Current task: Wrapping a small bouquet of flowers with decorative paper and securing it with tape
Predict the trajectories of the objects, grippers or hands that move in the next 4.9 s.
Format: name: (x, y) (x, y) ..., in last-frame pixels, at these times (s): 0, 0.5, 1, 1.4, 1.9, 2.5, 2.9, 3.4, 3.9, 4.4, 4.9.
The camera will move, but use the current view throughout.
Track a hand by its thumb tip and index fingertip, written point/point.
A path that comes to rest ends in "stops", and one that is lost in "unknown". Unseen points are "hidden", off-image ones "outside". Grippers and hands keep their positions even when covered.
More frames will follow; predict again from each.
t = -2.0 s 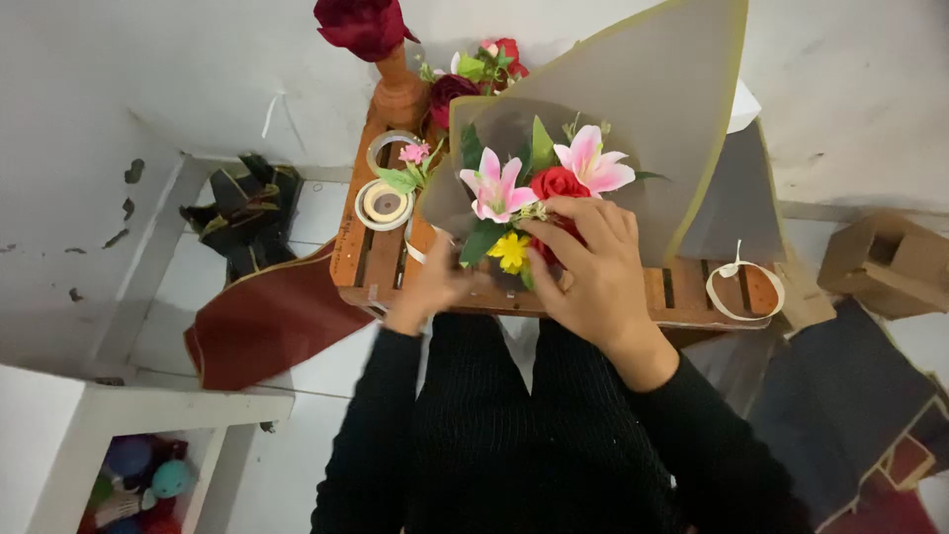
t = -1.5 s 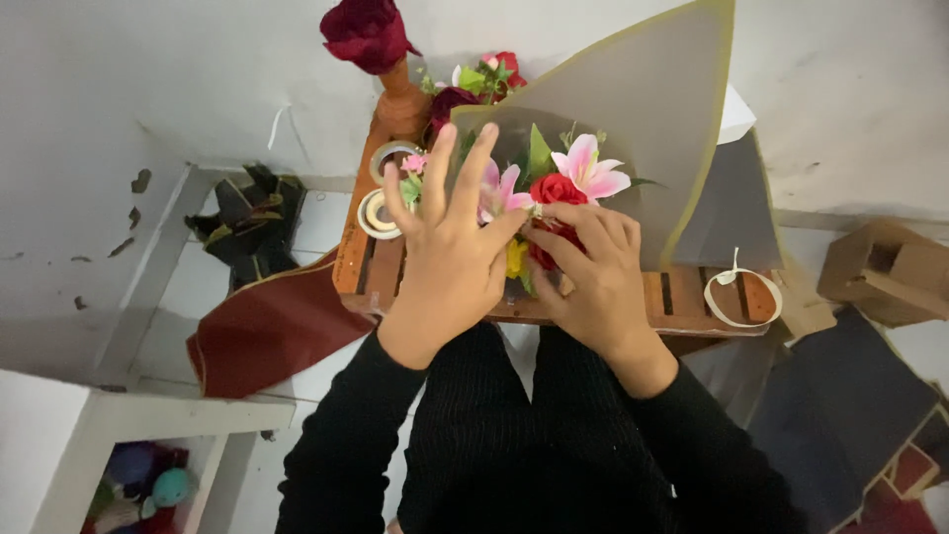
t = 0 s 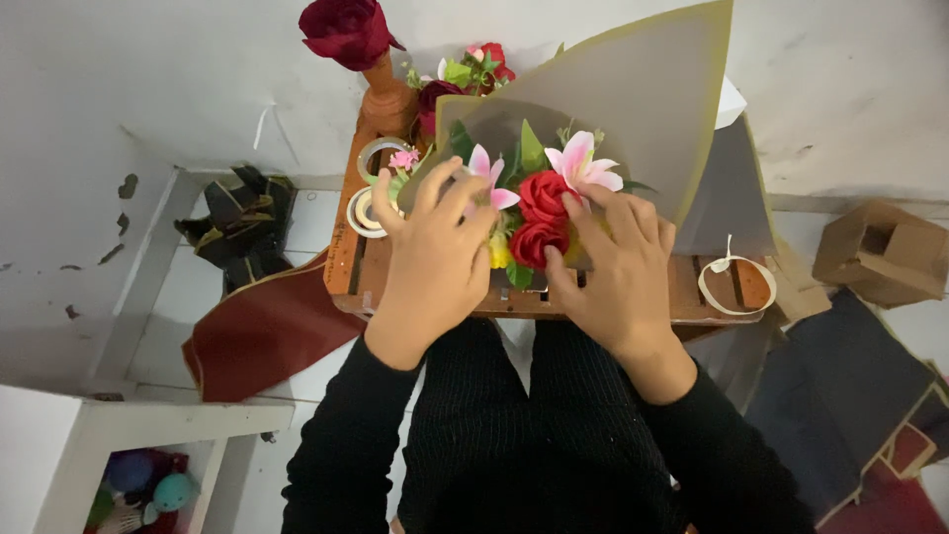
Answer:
wrapped flower bouquet: (546, 188) (533, 192) (538, 188) (533, 176) (533, 170) (530, 165) (531, 172) (531, 176) (528, 181) (533, 180) (526, 184)
left hand: (471, 237)/(491, 223) (493, 238)/(517, 215) (487, 233)/(510, 204) (511, 224)/(514, 191) (499, 218)/(516, 179) (516, 229)/(524, 232) (498, 234)/(500, 243) (489, 231)/(516, 203) (487, 236)/(505, 226) (482, 236)/(514, 194) (478, 240)/(502, 232)
right hand: (552, 247)/(564, 202) (549, 242)/(551, 212) (560, 239)/(565, 202) (545, 260)/(542, 245) (558, 257)/(557, 235) (561, 247)/(562, 241) (564, 252)/(565, 248) (552, 250)/(556, 235) (545, 230)/(550, 215) (561, 215)/(557, 184) (560, 224)/(558, 206)

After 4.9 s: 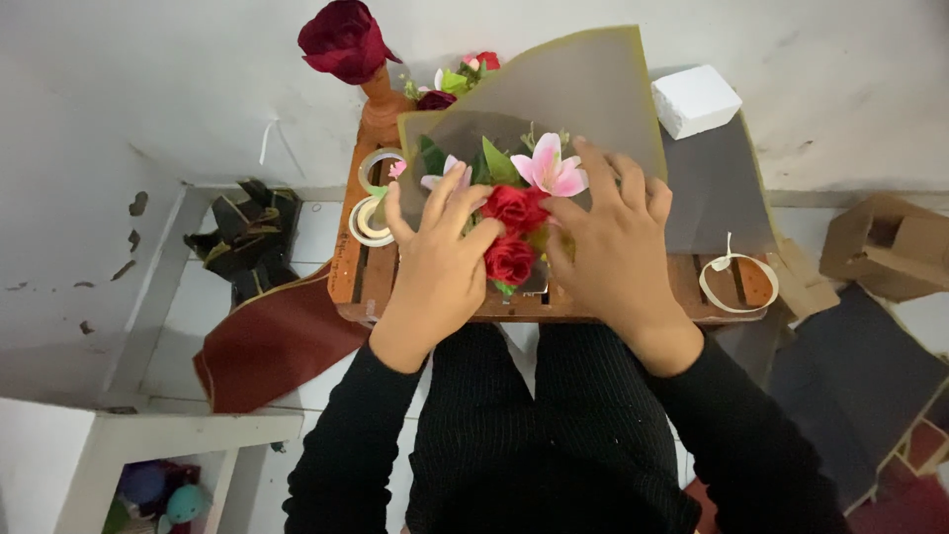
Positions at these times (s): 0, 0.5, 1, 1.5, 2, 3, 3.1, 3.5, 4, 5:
wrapped flower bouquet: (519, 190) (517, 195) (513, 195) (524, 198) (528, 190) (551, 185) (551, 183) (543, 184) (541, 186) (534, 184)
left hand: (474, 246)/(497, 238) (472, 241)/(495, 230) (474, 244)/(500, 216) (444, 242)/(451, 222) (456, 271)/(450, 253) (513, 272)/(497, 231) (515, 274)/(493, 236) (517, 283)/(504, 249) (511, 285)/(496, 253) (501, 272)/(483, 240)
right hand: (554, 228)/(552, 210) (547, 228)/(534, 200) (540, 239)/(531, 241) (515, 235)/(548, 223) (526, 246)/(556, 223) (564, 236)/(572, 197) (563, 233)/(577, 197) (580, 261)/(570, 252) (584, 266)/(588, 271) (606, 272)/(613, 256)

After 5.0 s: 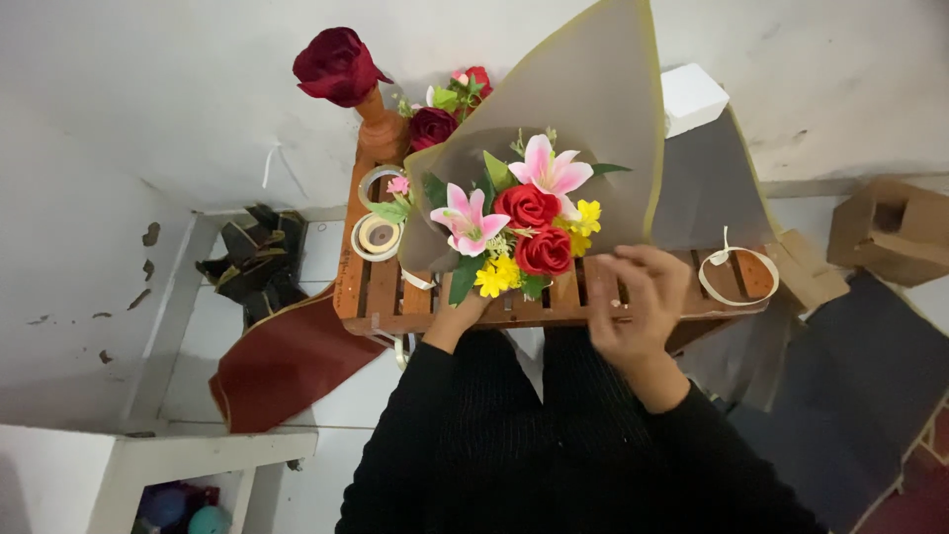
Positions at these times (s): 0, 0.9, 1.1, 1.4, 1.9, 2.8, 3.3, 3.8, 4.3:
wrapped flower bouquet: (526, 193) (476, 166) (486, 168) (485, 181) (457, 200) stops
gray gold-edged wrapping sheet: (712, 190) (712, 190) (712, 190) (712, 190) (712, 190) (712, 190) (712, 190) (652, 54) (662, 48)
left hand: (499, 282)/(480, 251) (480, 278)/(451, 237) (479, 282)/(452, 245) (484, 307)/(449, 273) (476, 314)/(450, 276) (478, 278)/(439, 267) (472, 265)/(429, 236) (575, 254)/(574, 230) (606, 254)/(609, 236)
right hand: (595, 275)/(601, 259) (489, 288)/(488, 239) (487, 290)/(491, 253) (482, 302)/(496, 258) (464, 304)/(479, 254) (637, 237)/(652, 212) (648, 232)/(660, 205) (657, 225)/(665, 209) (680, 208)/(681, 210)

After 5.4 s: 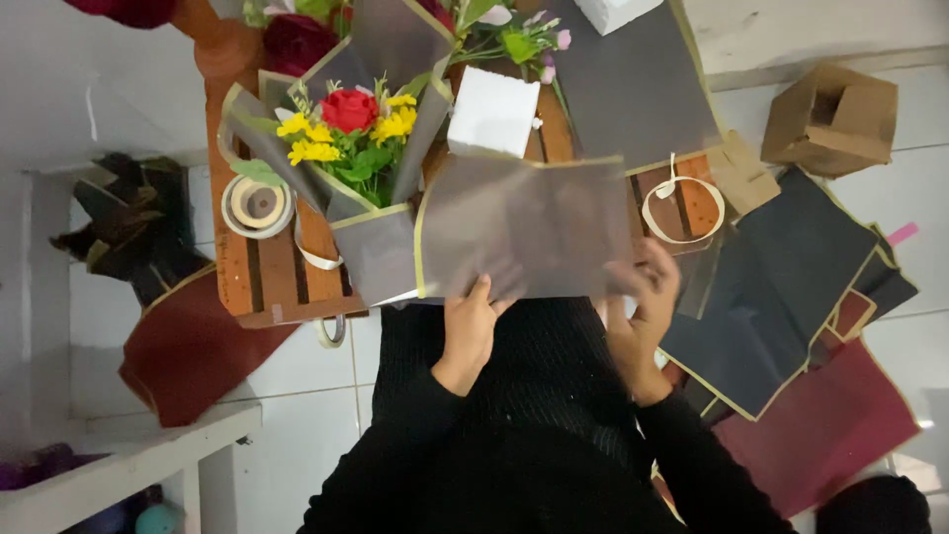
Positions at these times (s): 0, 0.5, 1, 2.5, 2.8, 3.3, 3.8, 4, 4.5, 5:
gray gold-edged wrapping sheet: (522, 227) (569, 234) (539, 252) (614, 235) (616, 214) (592, 194) (585, 196) stops
left hand: (492, 266)/(491, 252) (500, 280)/(501, 272) (527, 324)/(525, 304) (502, 193)/(499, 162) (570, 268)/(568, 229) (556, 275)/(570, 240) (549, 272)/(558, 240) (542, 273)/(555, 256) (556, 272)/(549, 269) (554, 272)/(546, 268)
right hand: (613, 279)/(607, 271) (638, 262)/(642, 237) (584, 266)/(585, 213) (689, 247)/(688, 255) (678, 289)/(690, 269) (590, 284)/(590, 231) (565, 284)/(563, 232) (556, 289)/(559, 237) (553, 305)/(561, 232) (576, 259)/(578, 216)

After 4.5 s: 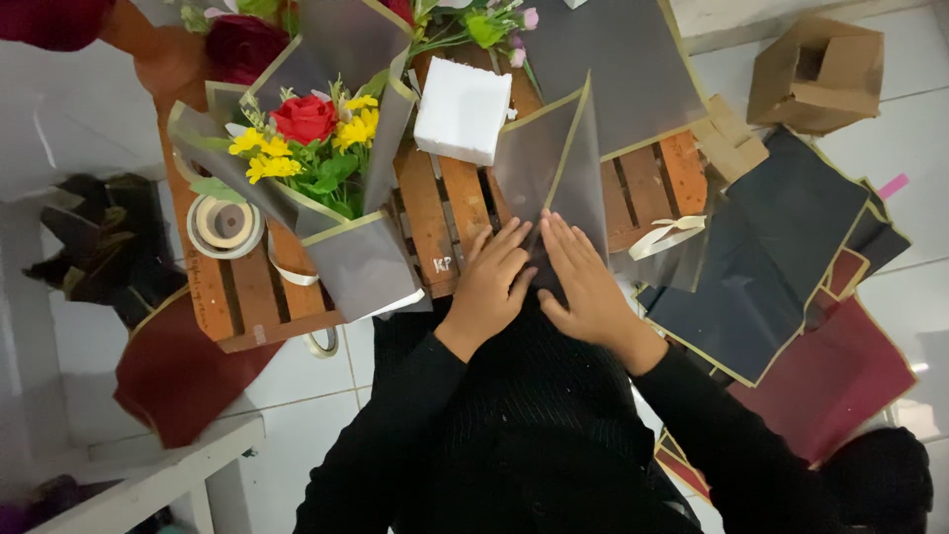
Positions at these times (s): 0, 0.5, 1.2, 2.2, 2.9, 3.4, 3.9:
gray gold-edged wrapping sheet: (555, 185) (554, 188) (549, 187) (517, 220) (507, 214) (496, 236) (503, 256)
left hand: (538, 267)/(531, 264) (536, 267)/(528, 263) (528, 266)/(536, 253) (527, 245)/(532, 226) (510, 266)/(511, 251) (478, 306)/(467, 289) (298, 373)/(275, 367)
right hand: (539, 300)/(540, 225) (559, 250)/(556, 206) (546, 254)/(545, 209) (395, 327)/(375, 302) (300, 309)/(303, 300) (370, 371)/(351, 352) (280, 317)/(279, 312)

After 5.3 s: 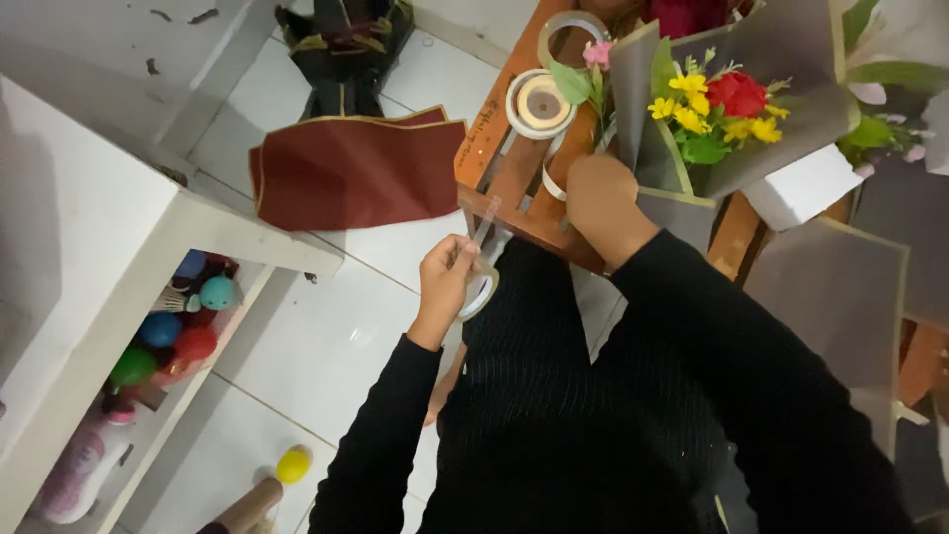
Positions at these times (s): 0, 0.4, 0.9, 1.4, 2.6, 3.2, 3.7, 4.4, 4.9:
clear tape roll: (474, 291) (464, 289) (464, 290) (470, 293) (471, 300) (470, 300) (449, 312) (455, 256) (443, 268)
black-handled scissors: (605, 142) (605, 143) (605, 148) (590, 163) (514, 234) (507, 254) (505, 271) (571, 180) (570, 164)
left hand: (474, 248)/(479, 253) (459, 244)/(462, 247) (462, 245)/(468, 251) (469, 245)/(474, 248) (467, 249)/(475, 251) (467, 250)/(476, 252) (453, 264)/(461, 268) (465, 199)/(466, 210) (472, 195)/(459, 211)
right hand: (591, 195)/(586, 191) (596, 192)/(594, 194) (604, 203)/(600, 173) (592, 180)/(593, 175) (512, 258)/(520, 236) (506, 264)/(505, 250) (505, 297)/(508, 275) (577, 193)/(591, 191) (567, 195)/(569, 199)

